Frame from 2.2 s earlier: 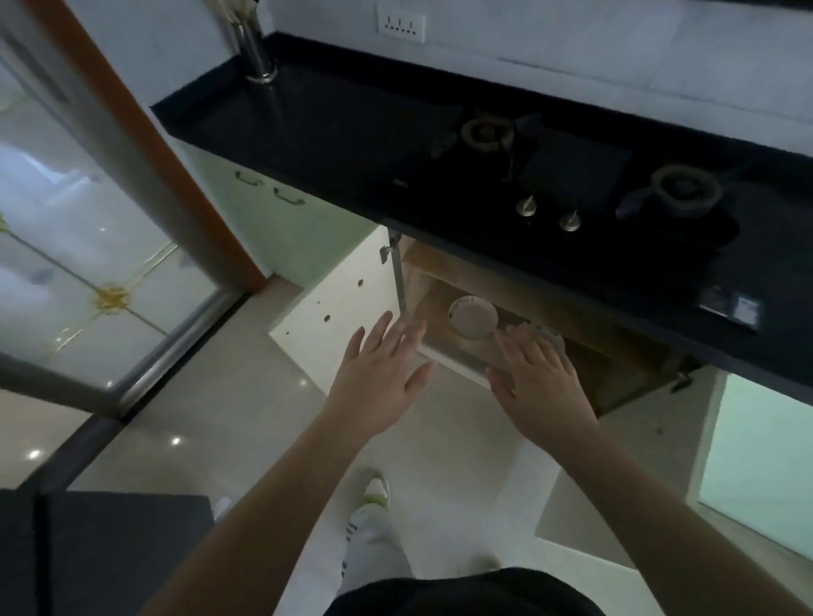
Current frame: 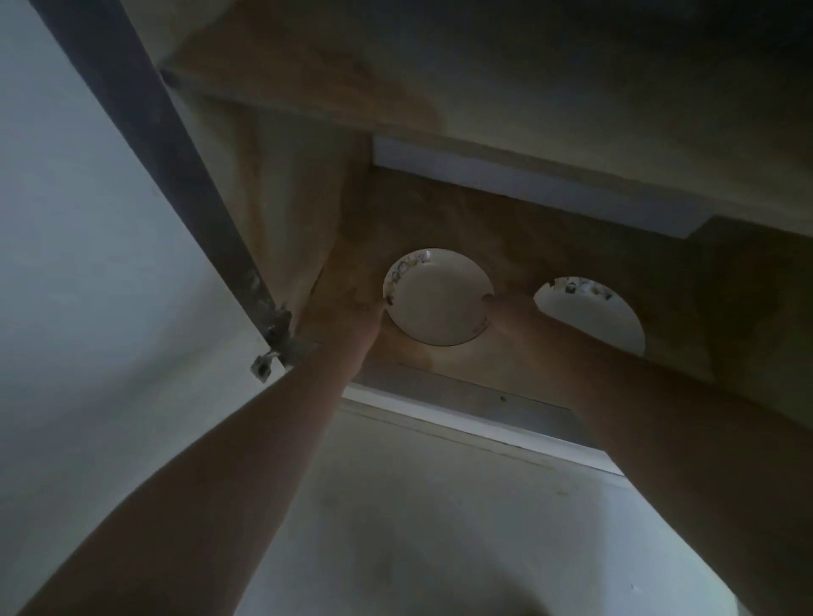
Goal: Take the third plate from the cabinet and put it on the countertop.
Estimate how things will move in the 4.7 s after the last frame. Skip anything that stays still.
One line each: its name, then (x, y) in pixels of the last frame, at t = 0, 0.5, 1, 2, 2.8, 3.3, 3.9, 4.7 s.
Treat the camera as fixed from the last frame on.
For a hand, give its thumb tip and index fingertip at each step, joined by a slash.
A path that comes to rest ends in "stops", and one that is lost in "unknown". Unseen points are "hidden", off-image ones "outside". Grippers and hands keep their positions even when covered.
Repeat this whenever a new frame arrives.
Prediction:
left hand: (377, 302)/(367, 298) (386, 306)/(392, 304) (386, 304)/(394, 311) unknown

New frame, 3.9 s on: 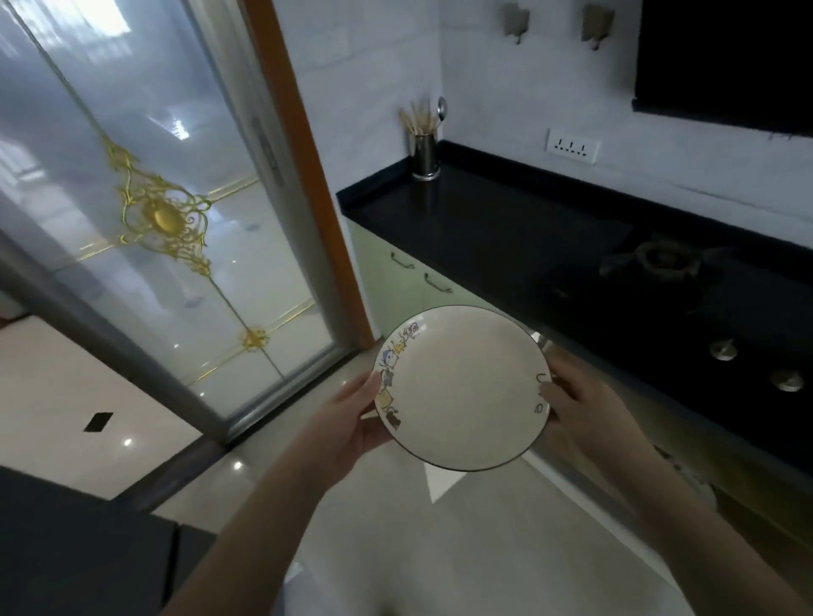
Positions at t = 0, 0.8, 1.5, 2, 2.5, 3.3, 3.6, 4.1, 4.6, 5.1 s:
white plate with yellow and blue cartoon rim: (462, 387) (350, 316) (346, 227) (353, 198) (395, 197) (429, 191) (433, 196) (435, 199) (433, 195) (430, 194)
left hand: (381, 376)/(401, 374) (298, 310)/(311, 307) (307, 222)/(316, 228) (324, 191)/(333, 195) (372, 189)/(380, 192) (408, 183)/(411, 187) (413, 189)/(418, 190) (415, 191)/(419, 191) (406, 191)/(417, 185) (401, 184)/(404, 180)
right hand: (540, 384)/(518, 374) (404, 312)/(387, 298) (387, 225)/(381, 213) (385, 202)/(382, 192) (422, 203)/(422, 194) (450, 197)/(456, 196) (453, 202)/(461, 204) (455, 207)/(463, 210) (447, 205)/(457, 212) (452, 199)/(455, 198)

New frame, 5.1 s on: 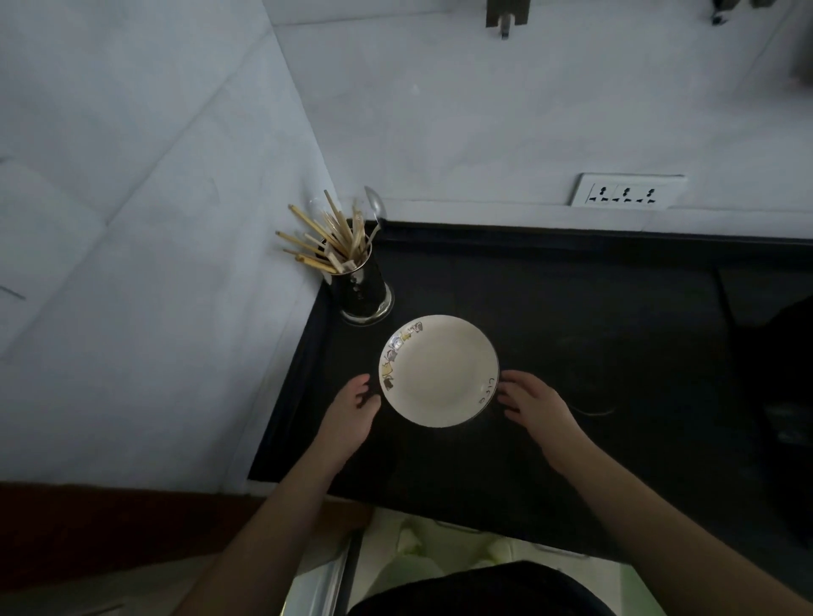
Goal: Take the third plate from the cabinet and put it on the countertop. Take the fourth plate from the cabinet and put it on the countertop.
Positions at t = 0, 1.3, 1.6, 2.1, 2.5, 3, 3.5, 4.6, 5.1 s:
left hand: (380, 396)/(368, 370) outside outside unknown
right hand: (504, 386)/(499, 372) outside outside unknown

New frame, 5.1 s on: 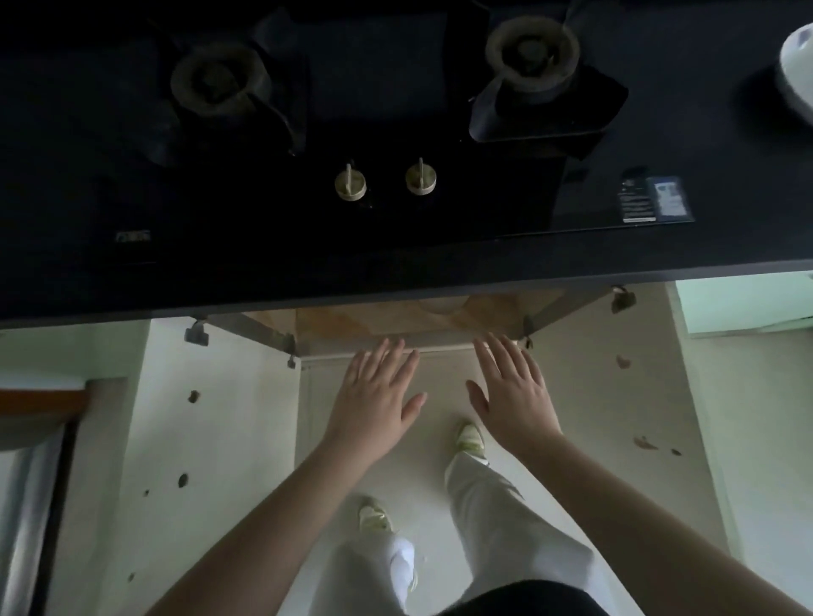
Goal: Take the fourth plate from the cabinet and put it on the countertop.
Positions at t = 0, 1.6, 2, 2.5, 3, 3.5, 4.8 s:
white plate with orange and red cartoon rim: (440, 304) (440, 304) (434, 308) (428, 313) (408, 349) (392, 430) hidden
left hand: (426, 391)/(415, 347) (413, 304)/(413, 298) (401, 302)/(404, 300) (406, 310)/(405, 303) (383, 358)/(385, 346) (355, 450)/(364, 428) outside
right hand: (470, 380)/(482, 339) (466, 301)/(474, 297) unknown

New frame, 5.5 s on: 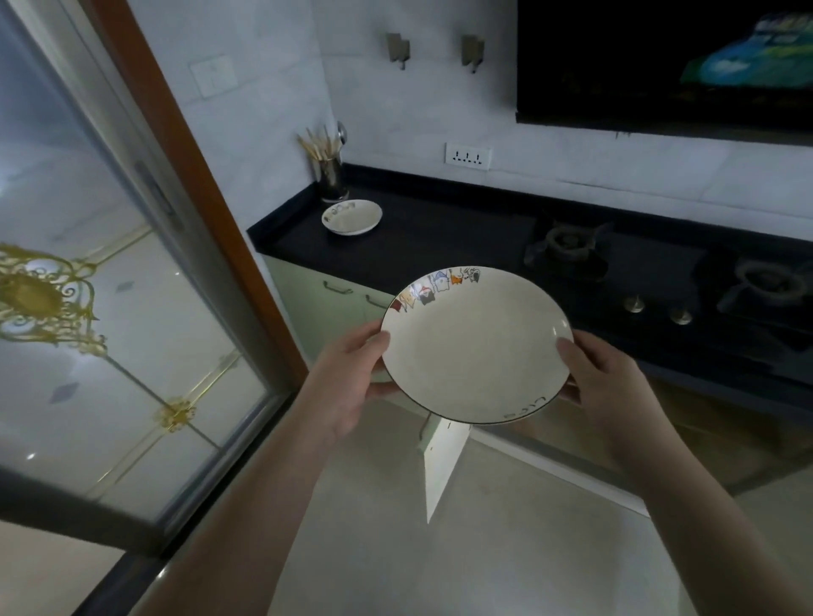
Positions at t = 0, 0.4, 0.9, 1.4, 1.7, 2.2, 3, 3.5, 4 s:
white plate with orange and red cartoon rim: (476, 344) (456, 284) (432, 214) (343, 181) (321, 169) (376, 186) (418, 208) (423, 214) (424, 218)
left hand: (388, 335)/(411, 320) (385, 276)/(404, 264) (377, 220)/(389, 206) (328, 201)/(338, 187) (315, 186)/(324, 175) (360, 205)/(371, 200) (402, 228)/(408, 228) stops
right hand: (557, 340)/(544, 329) (529, 292)/(520, 283) (495, 224)/(483, 212) (414, 206)/(397, 193) (390, 198)/(375, 187) (423, 210)/(418, 200) (458, 238)/(458, 237) (459, 244)/(459, 243) (462, 246)/(466, 250)

